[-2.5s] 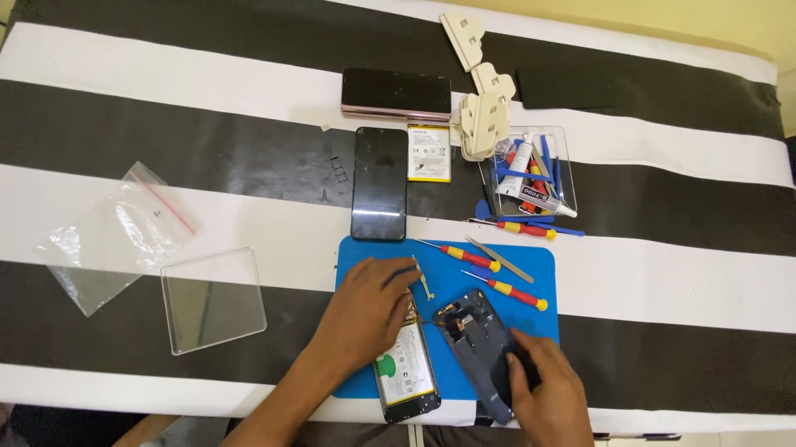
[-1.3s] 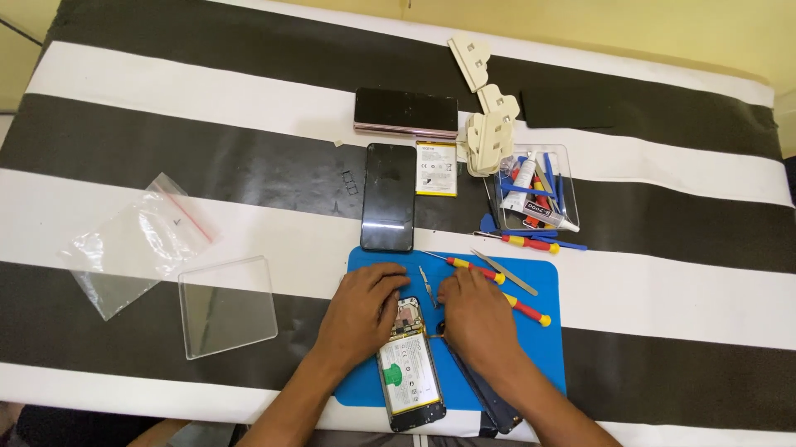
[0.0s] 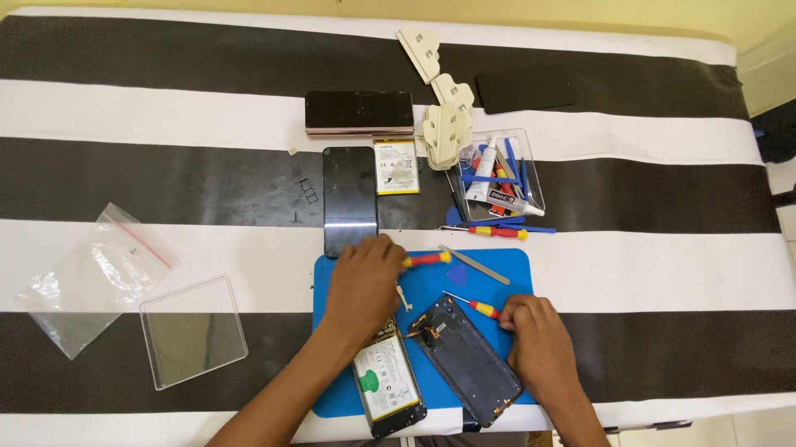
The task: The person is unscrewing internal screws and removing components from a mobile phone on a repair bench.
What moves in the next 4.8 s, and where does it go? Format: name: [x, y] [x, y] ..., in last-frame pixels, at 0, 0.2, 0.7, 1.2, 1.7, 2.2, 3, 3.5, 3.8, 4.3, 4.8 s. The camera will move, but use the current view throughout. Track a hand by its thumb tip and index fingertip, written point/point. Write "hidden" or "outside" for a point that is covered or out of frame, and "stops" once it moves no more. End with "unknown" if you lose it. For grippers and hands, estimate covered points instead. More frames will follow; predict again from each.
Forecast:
dark phone back cover: [466, 359] [466, 359] [466, 359] [466, 359] [466, 359] [466, 359] [466, 359] [445, 357] [453, 355] [429, 374] [437, 374]
red and yellow screwdriver: [493, 313] [522, 308] [535, 286] [497, 311] [490, 300] [496, 295] [525, 296] [529, 278] stops
blue triangular pick: [456, 274] [456, 274] [445, 272] [430, 268] [424, 264] stops
metal tweezers: [476, 264] [476, 264] [476, 264] [476, 264] [469, 259] [461, 252] stops
left hand: [392, 278]/[402, 257] [404, 276]/[410, 251] [440, 274]/[451, 265] [418, 275]/[434, 258] [399, 276]/[414, 271] [408, 277]/[427, 257] [408, 251]/[410, 231] [413, 308]/[419, 288] [401, 297]/[406, 276] [390, 305]/[401, 283] [370, 350]/[366, 300]
right hand: [505, 330]/[503, 320] [550, 335]/[531, 323] [561, 300]/[548, 299] [530, 314]/[517, 315] [503, 275]/[498, 274] [520, 314]/[510, 311] [547, 332]/[537, 326] [480, 357]/[473, 338] [490, 354]/[480, 328] [465, 360]/[460, 364] [475, 358]/[467, 360]

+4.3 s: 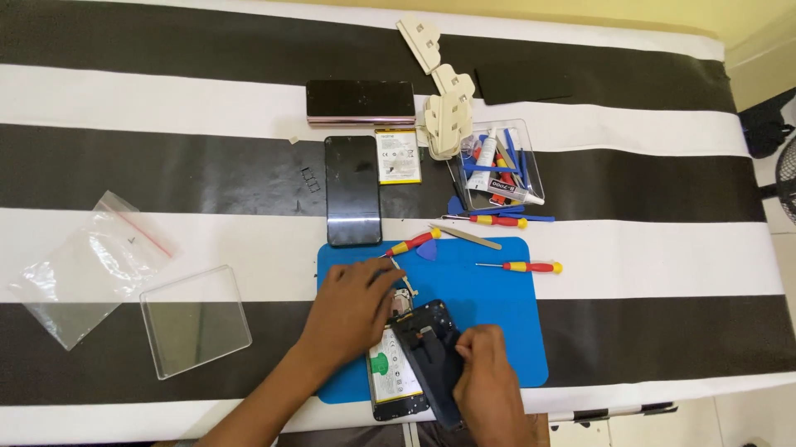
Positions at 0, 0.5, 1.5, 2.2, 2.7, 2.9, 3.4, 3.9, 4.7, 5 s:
dark phone back cover: [433, 360] [440, 360] [442, 341] stops
opened phone with exposed battery: [392, 358] [375, 358] [361, 349] stops
black smartphone: [353, 191] [353, 191] [353, 191] [353, 191] [353, 191] [353, 191] [353, 182] [344, 168] [257, 140] [257, 140]
left hand: [393, 294]/[404, 272] [372, 339]/[367, 290] [331, 294]/[338, 273] [330, 294]/[337, 273] [329, 292]/[337, 272] [331, 293]/[337, 272] [382, 218]/[343, 178] [368, 219]/[316, 156] [334, 142]/[308, 96] [349, 119]/[348, 92]
right hand: [466, 348]/[461, 351] [476, 345]/[468, 347] [546, 280]/[537, 277] [544, 280]/[544, 280] [504, 278]/[489, 268] [454, 258]/[450, 264] [451, 260]/[448, 261] [458, 260]/[453, 260] [455, 212]/[469, 193] [428, 147]/[437, 108]

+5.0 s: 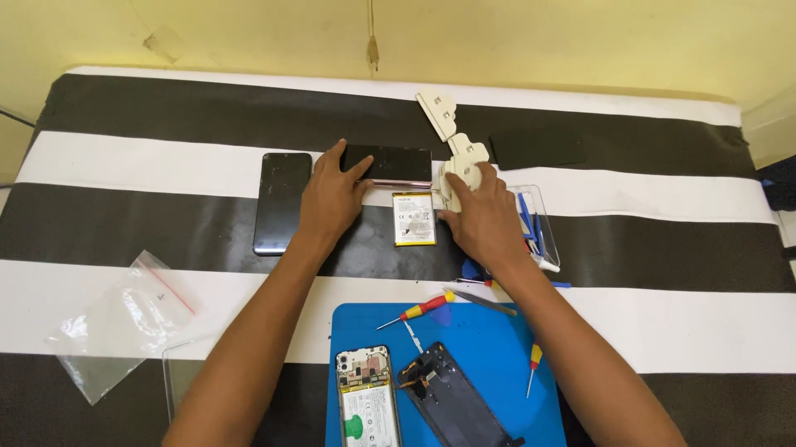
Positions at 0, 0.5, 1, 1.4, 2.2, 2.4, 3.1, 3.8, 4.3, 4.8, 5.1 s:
red and yellow screwdriver: [536, 351] [536, 351] [536, 351] [550, 377] [508, 335] [509, 345] [404, 342] [408, 329] [496, 329] stops
stack of cream plastic clamps: [463, 174] [461, 155] [470, 161] stops
metal tweezers: [484, 302] [484, 302] [484, 302] [484, 302] [484, 302] [484, 302] [484, 302] [484, 302] [484, 302] [489, 293] [434, 354]
left hand: [369, 183]/[369, 159] [372, 168]/[374, 144] [348, 328]/[354, 301] [362, 345]/[374, 327] [367, 372]/[379, 350] [369, 372]/[382, 351] [373, 363]/[381, 356] stops
right hand: [443, 213]/[452, 176] [445, 185]/[453, 156] [550, 333]/[561, 324] [534, 358]/[548, 318] [513, 345]/[535, 298] [514, 348]/[556, 288] [411, 350]/[430, 299] [418, 333]/[437, 282] [484, 325]/[485, 299] [486, 302]/[489, 288] [457, 351]/[428, 343]

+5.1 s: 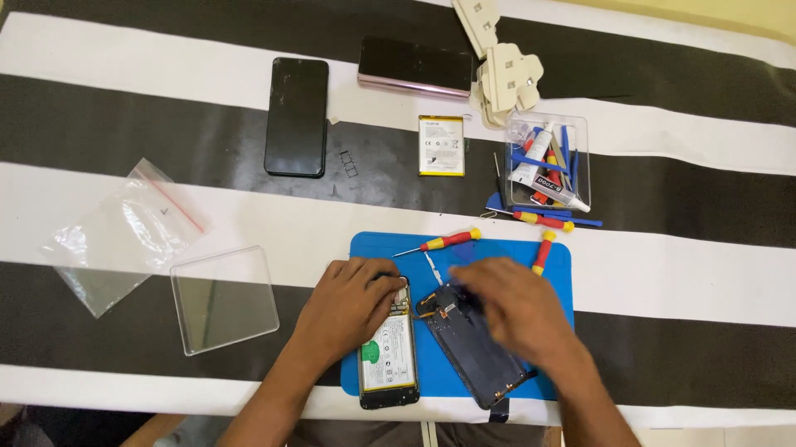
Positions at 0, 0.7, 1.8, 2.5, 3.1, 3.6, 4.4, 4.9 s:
dark phone back cover: [474, 346] [474, 346] [474, 346] [471, 343] [468, 343] [584, 319] [620, 310] [634, 306]
red and yellow screwdriver: [445, 241] [445, 241] [445, 241] [445, 241] [445, 241] [445, 241] [444, 242] [410, 213]
metal tweezers: [460, 286] [421, 300] [421, 304] [456, 285] [494, 324] [560, 322] [660, 318] [566, 283]
left hand: [394, 293]/[400, 287] [393, 293]/[399, 287] [392, 293]/[398, 288] [393, 294]/[401, 288] [394, 299]/[403, 281] [375, 283]/[381, 263] [417, 265]/[419, 237] [393, 221]/[395, 209]
right hand: [484, 284]/[455, 274] [427, 295]/[429, 299] [427, 293]/[431, 298] [461, 281]/[460, 292] [489, 334]/[498, 322] [616, 326]/[612, 324] [643, 314]/[642, 321] [606, 304]/[615, 294]

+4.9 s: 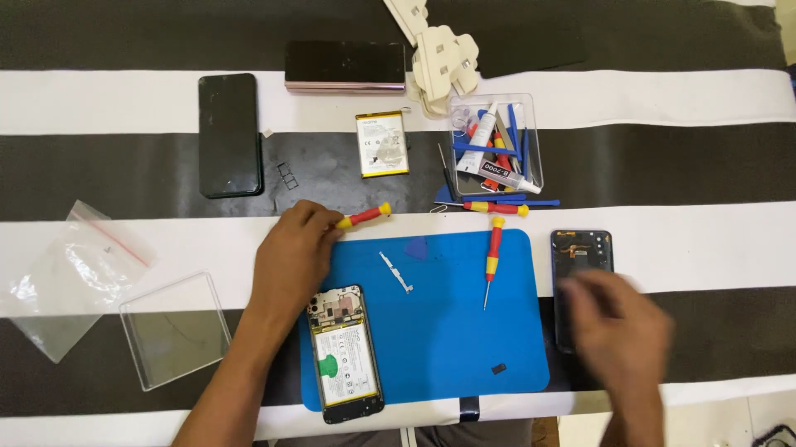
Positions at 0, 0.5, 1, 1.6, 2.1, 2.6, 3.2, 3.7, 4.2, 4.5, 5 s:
dark phone back cover: [582, 279] [582, 279] [582, 279] [582, 279] [582, 279] [582, 279] [582, 279] [582, 279] [582, 279] [582, 279] [564, 295]
red and yellow screwdriver: [493, 255] [493, 255] [493, 255] [493, 255] [529, 204] [502, 187] [503, 195] stops
red and yellow screwdriver: [493, 207] [493, 207] [493, 207] [493, 207] [493, 207] [493, 207] [505, 181] [483, 185] [494, 171] [463, 208] [463, 208]
blue triangular pick: [417, 250] [416, 247] [402, 207] stops
metal tweezers: [528, 269] [416, 243] [495, 162] [509, 165] hidden hidden hidden [525, 180] [515, 163] [566, 186] [600, 277]
clear plastic box of tools: [496, 144] [496, 144] [492, 145] [495, 127] stops
left hand: [336, 229]/[339, 217] [337, 231]/[343, 214] [341, 231]/[347, 215] [347, 228]/[354, 212] [340, 226]/[353, 212] [345, 227]/[355, 213] [337, 219]/[348, 207] stops
right hand: [567, 288]/[575, 276] [420, 254]/[417, 240] [490, 179]/[485, 161] [523, 175]/[521, 163] [527, 216]/[534, 208] [513, 200]/[508, 180] [532, 192]/[533, 179] [517, 189]/[514, 174] [526, 176]/[524, 166] [553, 195]/[555, 167] [588, 283]/[596, 283]

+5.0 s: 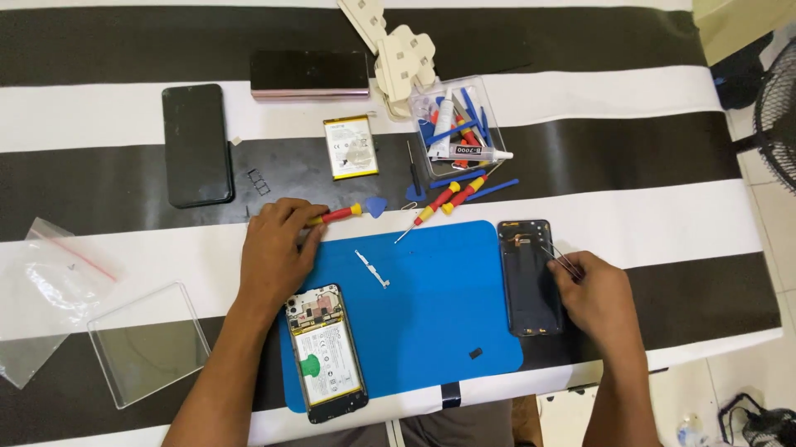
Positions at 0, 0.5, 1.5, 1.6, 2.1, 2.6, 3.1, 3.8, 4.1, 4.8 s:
dark phone back cover: [531, 278] [527, 254] [523, 236] stops
pink folding phone: [310, 75] [310, 75] [315, 84] [311, 97] [312, 118] [308, 108] [308, 87] [294, 77] [296, 76] [307, 69]
metal tweezers: [562, 260] [564, 235] [501, 258] [502, 257] [500, 257] [500, 256] [499, 256] [500, 258] [501, 258] [490, 253]
left hand: [321, 225]/[324, 210] [318, 225]/[325, 209] [305, 119]/[293, 63] [289, 110]/[289, 85] [277, 129]/[291, 100] [287, 115]/[296, 95] [313, 95]/[320, 71] [336, 61]/[324, 64] [325, 58]/[321, 64] [298, 177]/[307, 152]
right hand: [552, 266]/[559, 266] [558, 241]/[559, 240] [484, 256]/[483, 251] [482, 257]/[482, 253] [482, 256]/[481, 251] [481, 256]/[482, 252] [481, 255]/[482, 250] [482, 256]/[482, 252] [482, 257]/[483, 252] [478, 260]/[482, 241]

